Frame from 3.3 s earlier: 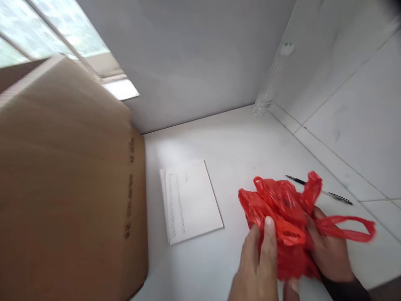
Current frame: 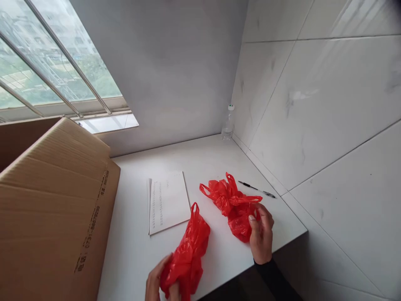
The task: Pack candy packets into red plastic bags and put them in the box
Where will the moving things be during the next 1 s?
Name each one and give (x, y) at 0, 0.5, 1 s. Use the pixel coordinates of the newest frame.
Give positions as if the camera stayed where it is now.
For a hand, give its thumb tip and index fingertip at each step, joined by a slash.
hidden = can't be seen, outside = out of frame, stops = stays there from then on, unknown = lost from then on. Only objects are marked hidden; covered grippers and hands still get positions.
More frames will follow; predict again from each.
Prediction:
red plastic bag: hidden (182, 260) (176, 271)
right hand: (252, 215)/(254, 204) (204, 253)/(191, 239) (199, 255)/(193, 257)

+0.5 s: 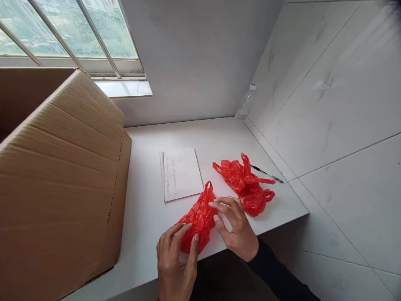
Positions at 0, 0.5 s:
red plastic bag: (199, 222) (193, 230)
left hand: (194, 238)/(192, 226) (183, 241)/(185, 237)
right hand: (219, 218)/(209, 204) (213, 219)/(208, 220)

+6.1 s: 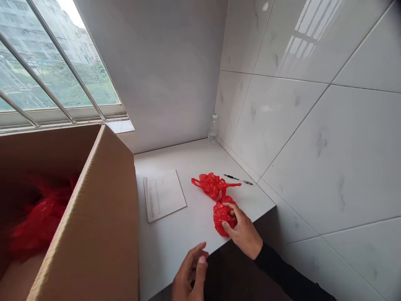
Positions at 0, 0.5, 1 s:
red plastic bag: (224, 217) (209, 245) (202, 247)
left hand: (205, 256)/(207, 246) (204, 246)/(203, 234) (203, 259)/(190, 243)
right hand: (226, 221)/(224, 205) (214, 265)/(204, 242) (206, 216)/(207, 226)

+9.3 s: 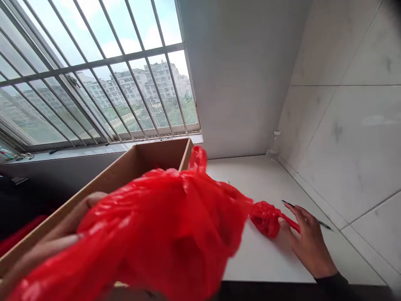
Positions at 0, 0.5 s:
right hand: (282, 219)/(284, 205) (263, 266)/(250, 258)

